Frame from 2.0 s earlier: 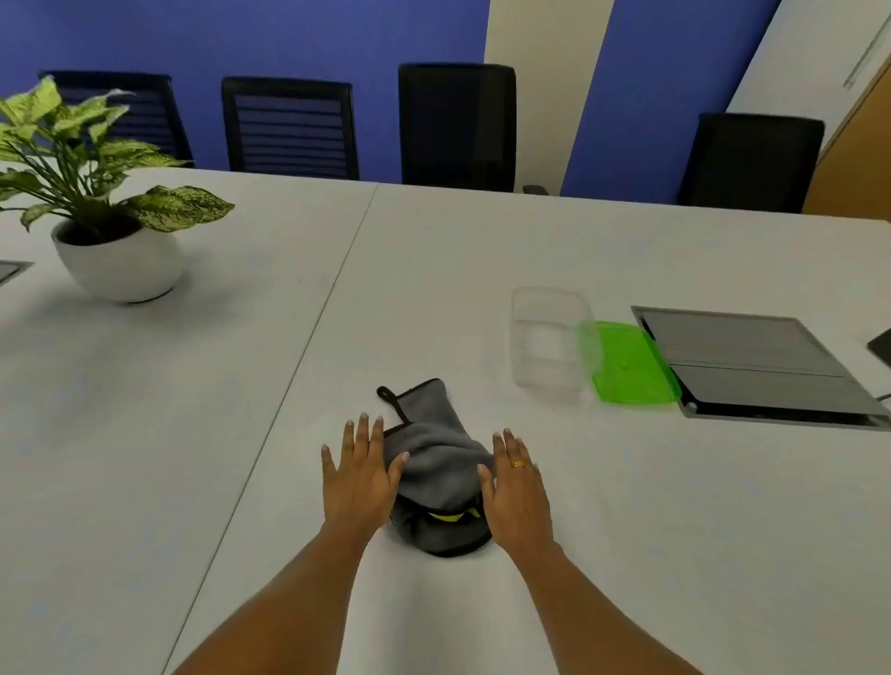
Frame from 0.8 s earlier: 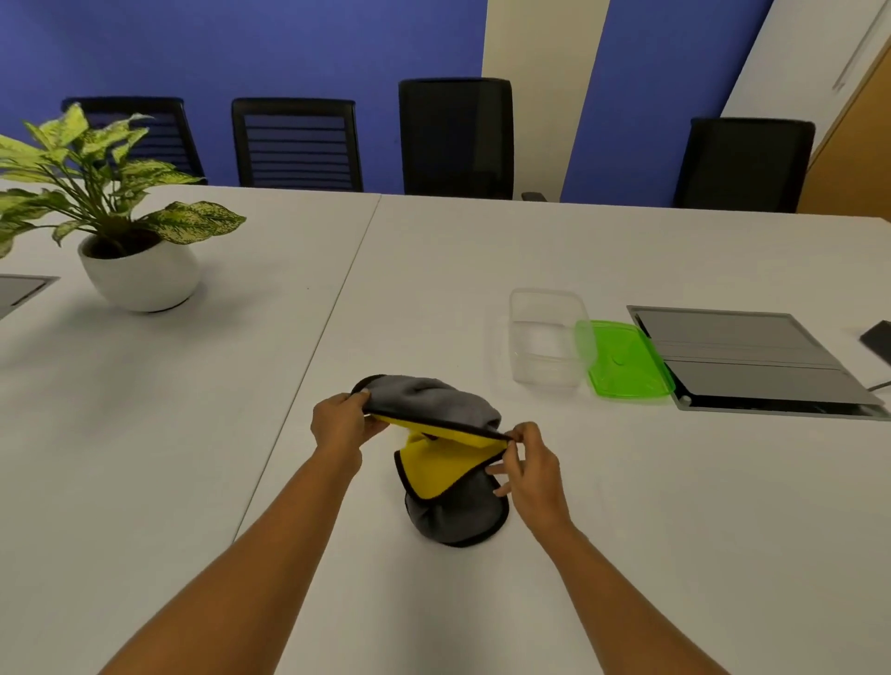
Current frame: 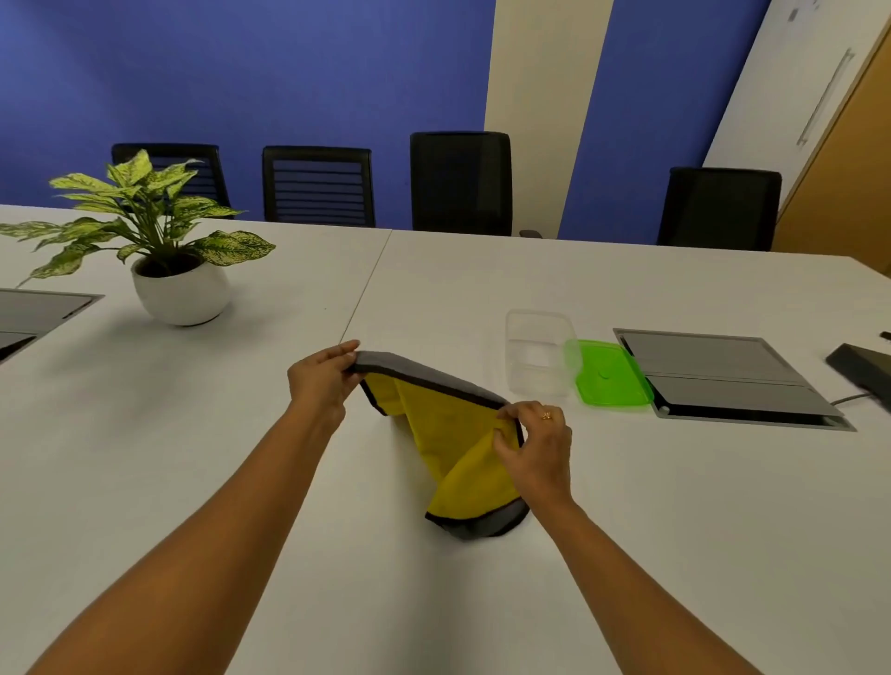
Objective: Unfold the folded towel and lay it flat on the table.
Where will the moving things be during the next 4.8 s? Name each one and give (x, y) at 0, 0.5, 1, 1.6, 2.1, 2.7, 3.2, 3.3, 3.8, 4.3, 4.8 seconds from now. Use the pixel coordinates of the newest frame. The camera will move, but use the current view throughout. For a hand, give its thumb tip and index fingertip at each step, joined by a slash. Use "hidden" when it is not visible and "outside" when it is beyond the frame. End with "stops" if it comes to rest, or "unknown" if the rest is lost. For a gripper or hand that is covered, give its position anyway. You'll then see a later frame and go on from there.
yellow and gray towel: (452, 438) (440, 437) (443, 343) (456, 413) (449, 504) (447, 538) (450, 512) (452, 507) (451, 498) stops
left hand: (354, 359)/(356, 348) (306, 352)/(306, 346) (312, 259)/(315, 250) (302, 399)/(316, 377) (306, 544)/(301, 538) (292, 555)/(298, 562) (316, 464)/(324, 469) (323, 451)/(330, 458) (345, 433)/(343, 443) (343, 438)/(341, 449) (344, 439)/(341, 450)
right hand: (501, 432)/(496, 418) (563, 415)/(559, 412) (578, 276)/(576, 277) (601, 400)/(601, 401) (612, 554)/(592, 546) (604, 560)/(600, 557) (590, 492)/(589, 493) (586, 479)/(585, 480) (561, 453)/(565, 459) (552, 449)/(557, 455) (551, 447)/(559, 458)

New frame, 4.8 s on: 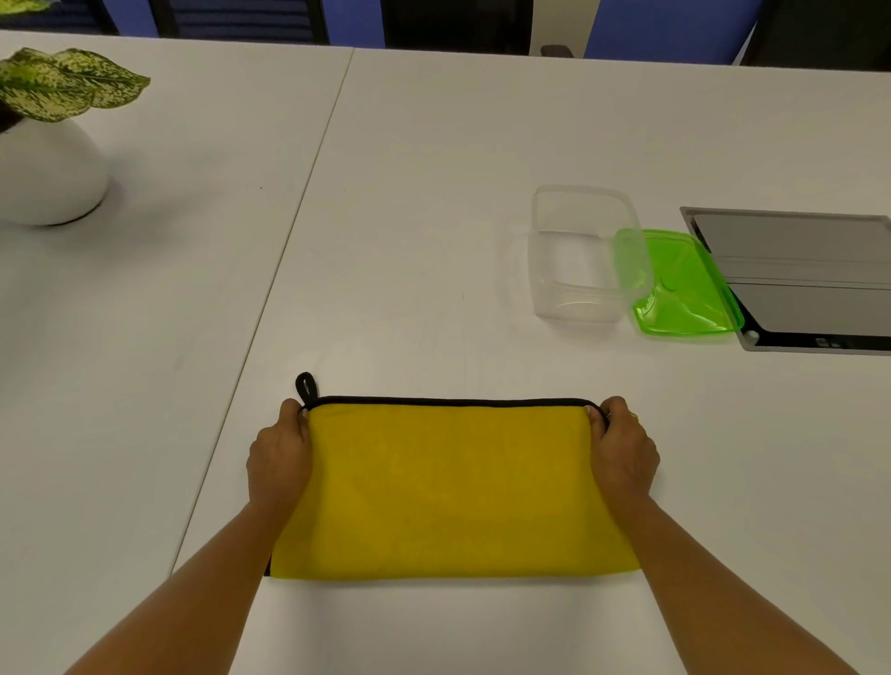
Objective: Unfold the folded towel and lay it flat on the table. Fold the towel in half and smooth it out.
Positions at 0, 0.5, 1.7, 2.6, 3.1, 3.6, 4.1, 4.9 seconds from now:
yellow and gray towel: (452, 488) (454, 488) (453, 487) (453, 487) (453, 487) (453, 487) (456, 482) (531, 531)
left hand: (298, 411)/(297, 421) (300, 419)/(297, 431) (431, 444)/(416, 396) (444, 480)/(433, 438) (425, 502)/(409, 465) (336, 550)/(309, 490) (375, 609)/(350, 505) (443, 627)/(430, 571)
right hand: (596, 407)/(606, 418) (596, 403)/(607, 415) (461, 440)/(471, 398) (449, 481)/(459, 434) (460, 510)/(470, 466) (578, 529)/(585, 480) (608, 555)/(648, 548) (726, 590)/(740, 582)

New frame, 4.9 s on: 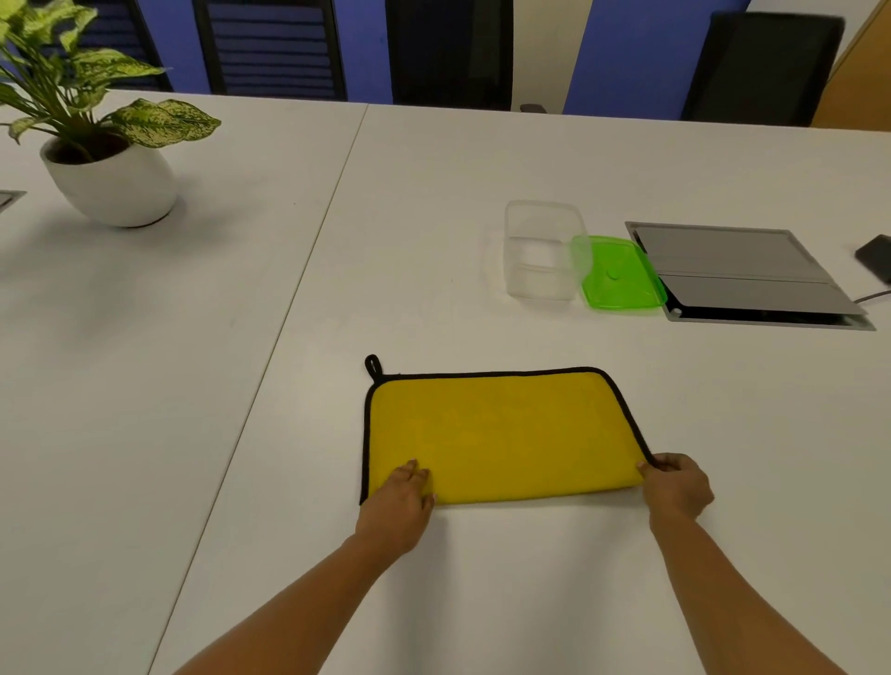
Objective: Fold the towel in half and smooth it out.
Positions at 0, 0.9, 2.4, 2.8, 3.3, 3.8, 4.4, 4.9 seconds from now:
yellow and gray towel: (501, 437) (454, 434) (429, 442) stops
left hand: (434, 488)/(424, 460) (433, 414)/(406, 396) (367, 421)/(360, 410) (366, 425)/(359, 416) (370, 423)/(353, 411) (399, 454)/(392, 421) (405, 453)/(385, 411) (404, 424)/(393, 388)
right hand: (639, 466)/(651, 463) (425, 458)/(424, 443) (395, 501)/(393, 488) (464, 465)/(469, 447) (489, 463)/(489, 453) (403, 453)/(399, 420) (440, 461)/(460, 429) (442, 426)/(446, 391)

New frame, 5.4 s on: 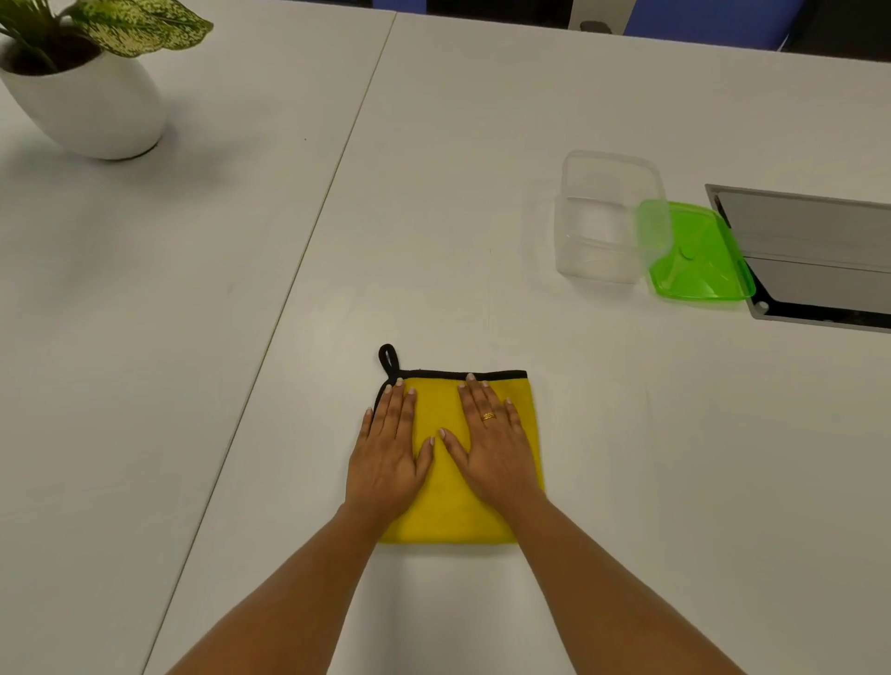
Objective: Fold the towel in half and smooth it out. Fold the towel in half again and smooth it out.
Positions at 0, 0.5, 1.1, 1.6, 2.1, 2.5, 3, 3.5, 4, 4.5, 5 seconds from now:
yellow and gray towel: (454, 457) (454, 457) (454, 457) (456, 459) (475, 460) (487, 459) (486, 499) stops
left hand: (430, 434)/(407, 386) (420, 441)/(404, 390) (381, 549)/(391, 525) (461, 574)/(467, 505) (409, 540)/(415, 509) (410, 500)/(411, 487) (409, 483)/(409, 489) (409, 458)/(394, 463) (405, 465)/(392, 469) (475, 509)/(471, 476) (461, 538)/(463, 489)
right hand: (443, 428)/(463, 380) (519, 458)/(515, 414) (542, 577)/(521, 536) (539, 536)/(517, 512) (562, 528)/(551, 500) (573, 512)/(566, 503) (568, 496)/(565, 505) (558, 463)/(566, 467) (553, 467)/(564, 454) (548, 480)/(564, 467) (461, 495)/(463, 447)

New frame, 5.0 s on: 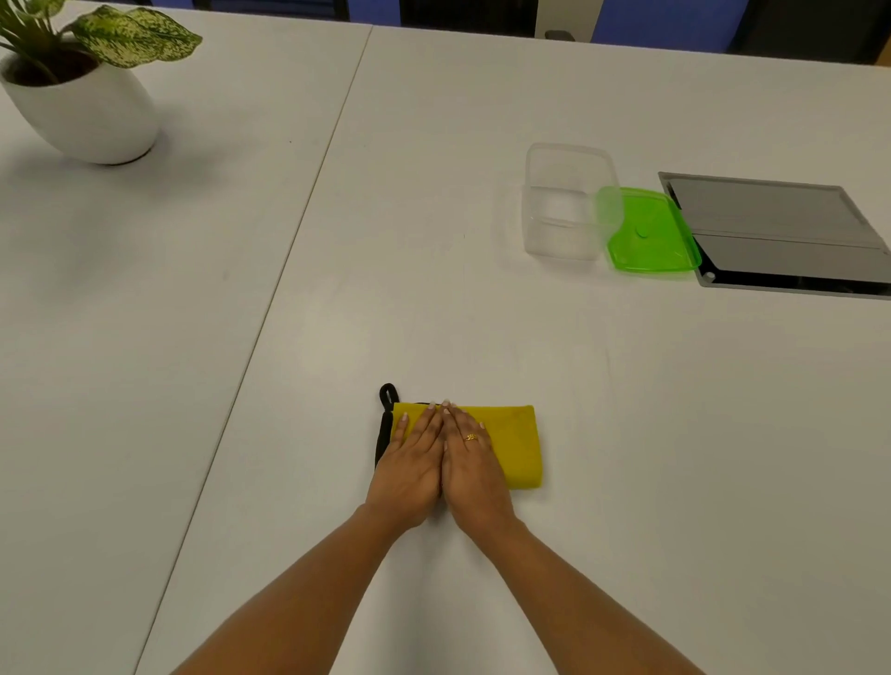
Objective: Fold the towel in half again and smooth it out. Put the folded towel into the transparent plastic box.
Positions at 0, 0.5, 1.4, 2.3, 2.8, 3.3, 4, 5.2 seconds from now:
yellow and gray towel: (461, 445) (461, 445) (454, 444) (465, 429) (415, 422) (356, 419) (334, 417) (334, 417)
left hand: (443, 480)/(444, 439) (457, 458)/(436, 406) (404, 478)/(406, 403) (394, 445)/(399, 411) (339, 394)/(344, 387) (290, 410)/(271, 386) (336, 432)/(326, 375) (428, 377)/(410, 331)
right hand: (441, 441)/(442, 400) (454, 457)/(481, 411) (489, 480)/(508, 408) (533, 449)/(521, 417) (476, 419)/(497, 414) (407, 441)/(427, 417) (363, 444)/(379, 391) (501, 404)/(504, 376)

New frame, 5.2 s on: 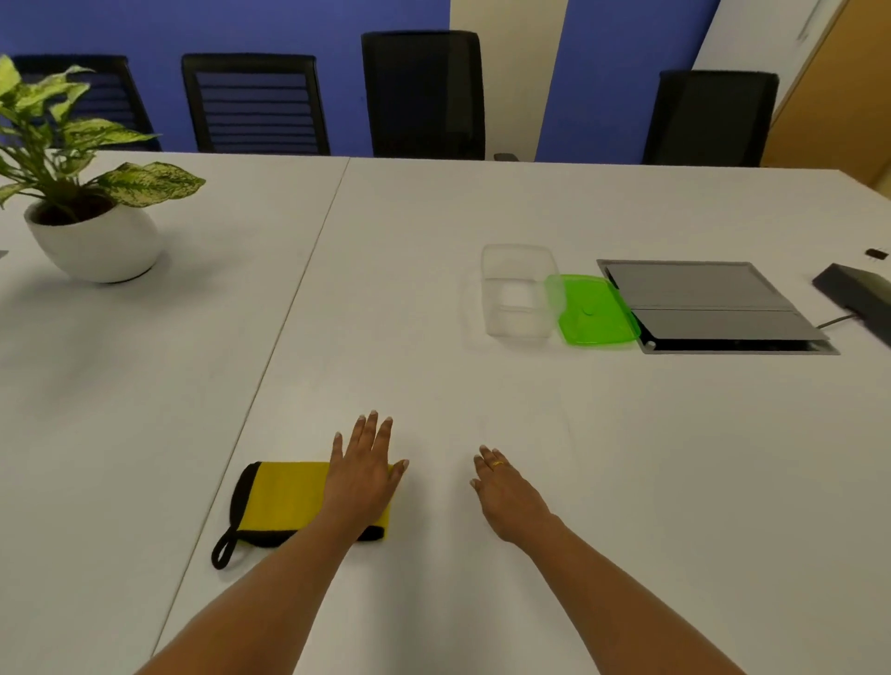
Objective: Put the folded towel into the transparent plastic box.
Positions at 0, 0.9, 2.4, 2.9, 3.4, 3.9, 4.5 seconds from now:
transparent plastic box: (521, 291) (521, 291) (510, 401) (484, 482) (508, 512) (522, 517) (499, 514)
green plastic lid: (593, 309) (593, 309) (650, 441) (682, 553) (700, 577) stops
left hand: (404, 453)/(386, 411) (525, 322)/(522, 288) (457, 499)/(468, 479) (428, 618)/(435, 595) (420, 618)/(442, 614) (435, 543)/(439, 483) (423, 539)/(411, 514)
right hand: (474, 474)/(476, 447) (582, 344)/(580, 322) (667, 570)/(660, 538) outside/(686, 660) (639, 488)/(644, 482) (624, 521)/(603, 514) (593, 531)/(583, 533)

